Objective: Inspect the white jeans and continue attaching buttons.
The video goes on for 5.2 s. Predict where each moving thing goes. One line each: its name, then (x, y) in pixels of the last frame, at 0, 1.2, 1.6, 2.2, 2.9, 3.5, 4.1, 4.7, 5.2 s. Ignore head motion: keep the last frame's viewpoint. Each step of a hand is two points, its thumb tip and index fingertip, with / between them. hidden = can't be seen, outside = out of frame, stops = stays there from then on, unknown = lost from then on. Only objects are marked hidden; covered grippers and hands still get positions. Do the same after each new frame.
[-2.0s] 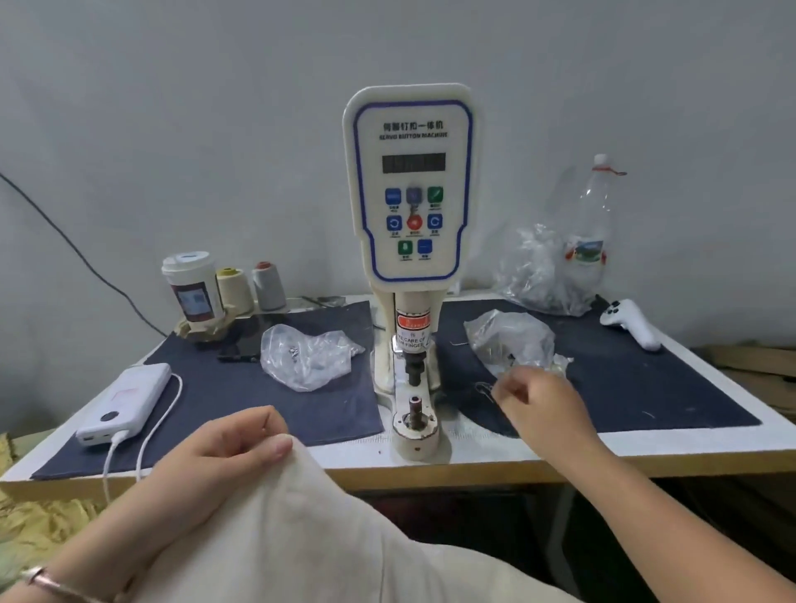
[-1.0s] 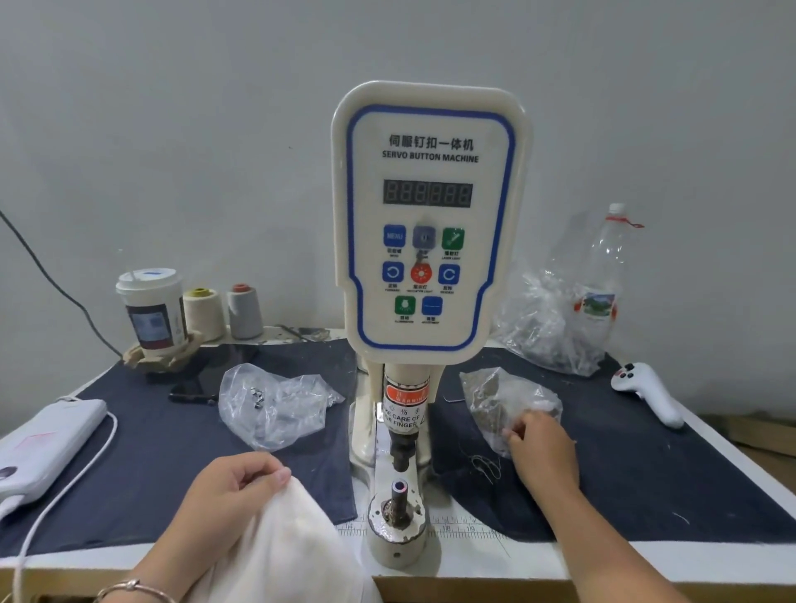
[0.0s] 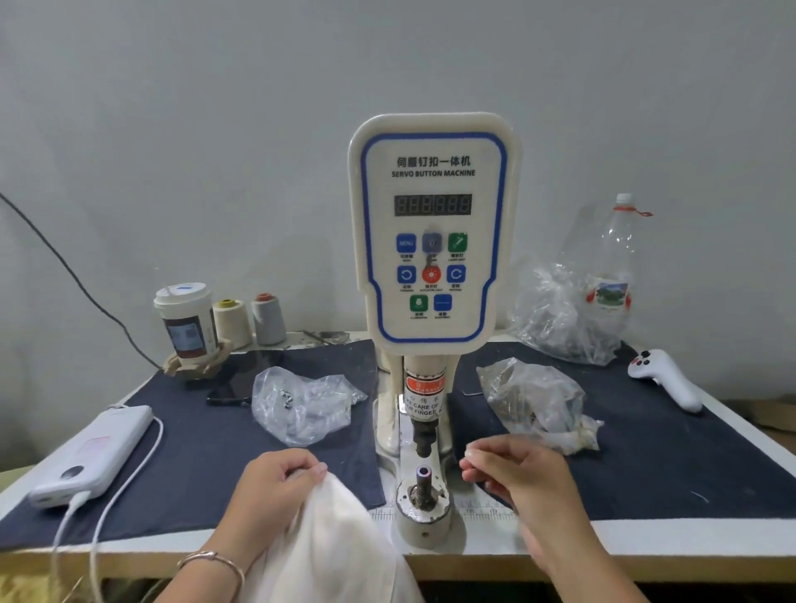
white jeans: (330, 553) (337, 579) (331, 576) (302, 569) (301, 552) (291, 552) (292, 574) (329, 585) (334, 595)
small metal button cap: (466, 459) (423, 459) hidden hidden hidden hidden hidden hidden hidden
left hand: (320, 469)/(319, 486) (320, 467)/(318, 487) (322, 464)/(320, 484) (313, 457)/(316, 467) (309, 447)/(295, 478) (309, 446)/(294, 475) (299, 463)/(299, 476) (312, 457)/(306, 482) (314, 456)/(307, 483)
right hand: (467, 457)/(466, 453) (426, 466)/(424, 443) (439, 468)/(432, 443) (297, 402)/(279, 401) (305, 393)/(307, 381) (308, 390)/(310, 373) (272, 395)/(273, 395) (526, 463)/(524, 467) (535, 474)/(537, 478)

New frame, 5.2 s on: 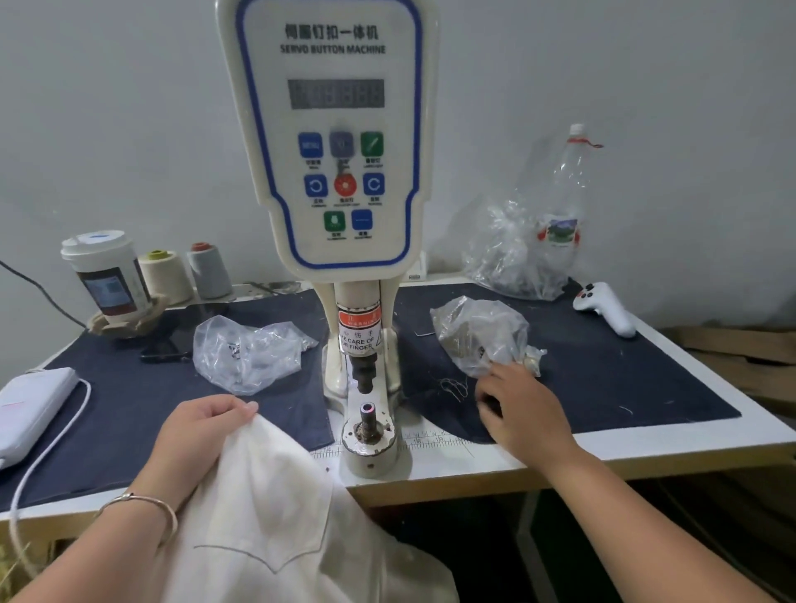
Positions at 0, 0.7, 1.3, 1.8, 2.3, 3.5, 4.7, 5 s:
white jeans: (286, 528) (288, 535) (280, 549) (278, 548) (255, 558) (359, 533) (364, 525) (364, 521)
left hand: (259, 403)/(253, 429) (259, 401)/(254, 426) (257, 402)/(250, 427) (256, 399)/(251, 425) (256, 409)/(244, 436) (329, 419)/(300, 444) (322, 415)/(305, 441) (322, 416)/(306, 442)
right hand: (481, 402)/(482, 406) (475, 399)/(474, 403) (369, 399)/(370, 399) (365, 404)/(366, 404) (406, 417)/(393, 419) (408, 410)/(416, 419) stops

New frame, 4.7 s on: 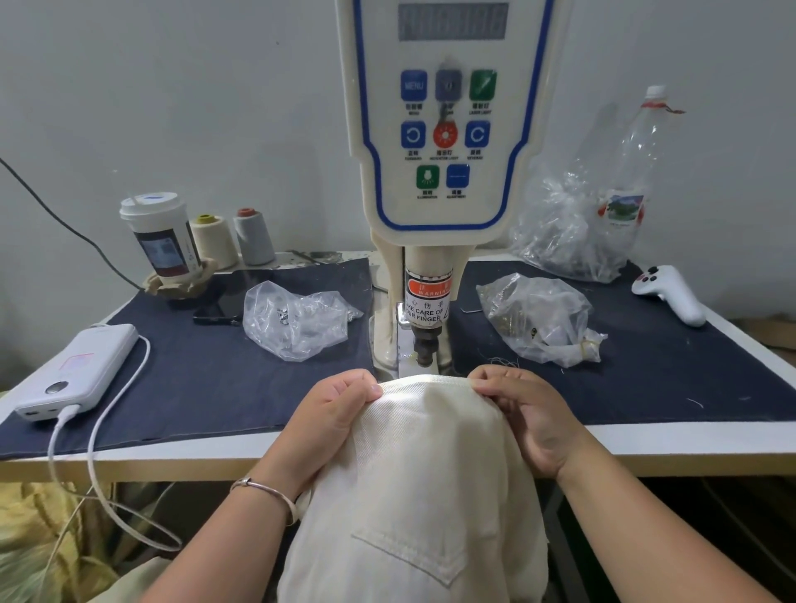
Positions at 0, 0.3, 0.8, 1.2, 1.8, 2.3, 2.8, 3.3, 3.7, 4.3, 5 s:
white jeans: (420, 497) (420, 494) (422, 466) (418, 486) outside outside outside outside outside (301, 543) (362, 474)
small metal button cap: hidden hidden (423, 379) (422, 389) (450, 485) outside hidden hidden hidden hidden hidden
left hand: (378, 385)/(360, 410) (379, 387)/(360, 411) (380, 391)/(359, 412) (376, 394)/(360, 412) (467, 559)/(432, 515) unknown
right hand: (468, 388)/(472, 398) (468, 390)/(474, 398) (470, 388)/(474, 402) (467, 399)/(474, 403) (405, 430)/(416, 447) outside (455, 597)/outside outside (416, 581)/(384, 523) (540, 351)/(529, 369) (524, 329)/(530, 337)

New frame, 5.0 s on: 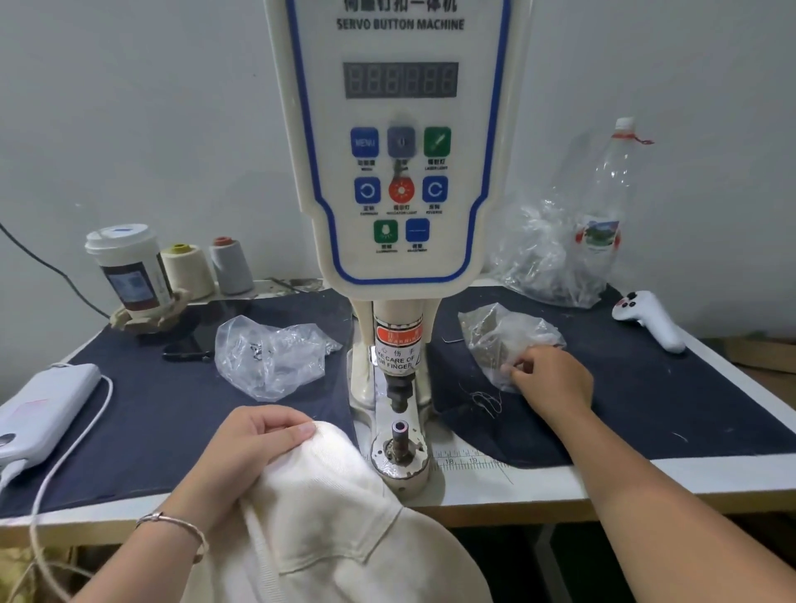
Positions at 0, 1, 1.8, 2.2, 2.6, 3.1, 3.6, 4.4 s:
white jeans: (336, 528) (335, 540) (340, 535) (336, 533) (337, 532) (337, 538) (342, 544) (342, 549)
small metal button cap: hidden hidden hidden hidden hidden hidden (423, 417) (403, 413)
right hand: (506, 361)/(512, 368) (509, 372)/(511, 377) (514, 369)/(517, 373) (530, 373)/(529, 377) (528, 368)/(528, 364) (522, 360)/(525, 370) (421, 420)/(426, 429) (403, 420)/(399, 418)

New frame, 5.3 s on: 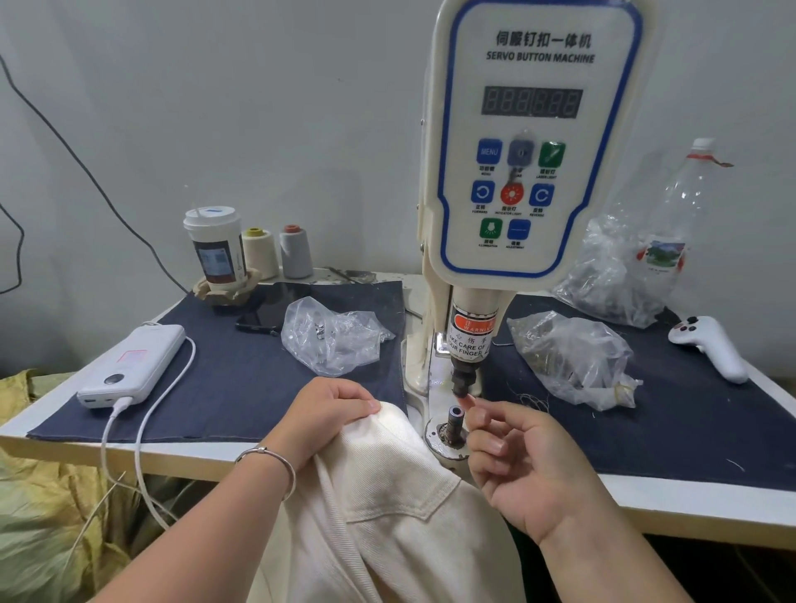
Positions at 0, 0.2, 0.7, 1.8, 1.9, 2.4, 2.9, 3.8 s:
white jeans: (398, 516) (396, 517) (372, 515) (335, 491) (335, 491) (341, 493) (375, 533) (391, 522)
left hand: (378, 404)/(380, 414) (379, 404)/(381, 412) (375, 411)/(373, 423) (356, 402)/(364, 410) (356, 403)/(364, 411) (364, 399)/(378, 402) (365, 406)/(360, 421) (383, 409)/(378, 417)
right hand: (463, 408)/(458, 407) (477, 405)/(465, 403) (346, 386)/(332, 368) (332, 332)/(326, 326) (333, 330)/(325, 328) (329, 318)/(321, 313) (325, 391)/(325, 391) (561, 441)/(561, 445)

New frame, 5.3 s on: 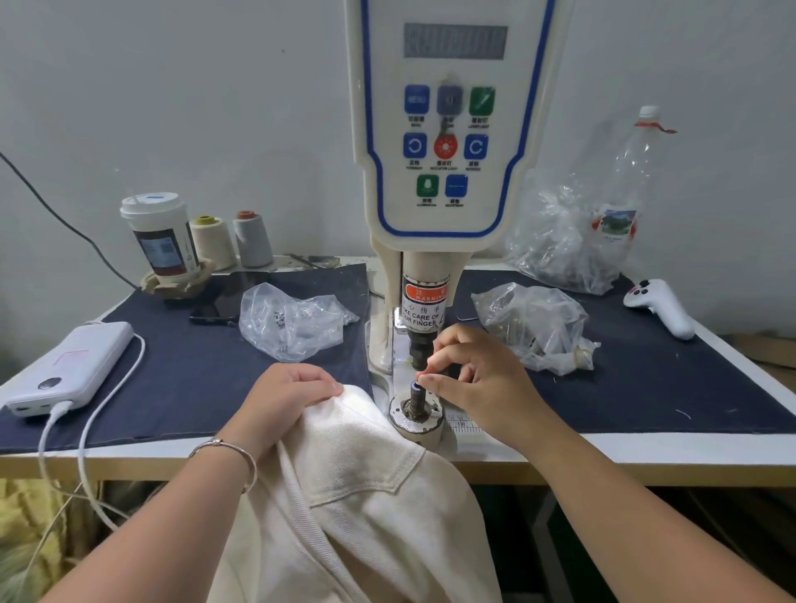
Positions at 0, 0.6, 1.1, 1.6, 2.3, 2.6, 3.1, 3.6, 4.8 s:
white jeans: (361, 504) (363, 507) (357, 507) (367, 566) (418, 502) (415, 500) (413, 498) (414, 500) (418, 513)
left hand: (345, 388)/(341, 398) (343, 386)/(343, 398) (346, 390)/(339, 403) (376, 440)/(409, 448) (380, 392)/(370, 418) (384, 389)/(373, 405) (376, 395)/(367, 409) (376, 398)/(369, 413) (381, 414)/(372, 429)
right hand: (415, 377)/(423, 377) (413, 381)/(423, 378) (450, 380)/(447, 385) (448, 491)/(446, 483) (452, 383)/(463, 397) (451, 385)/(459, 402) (451, 388)/(456, 403) (454, 390)/(463, 405) (474, 412)/(482, 415)

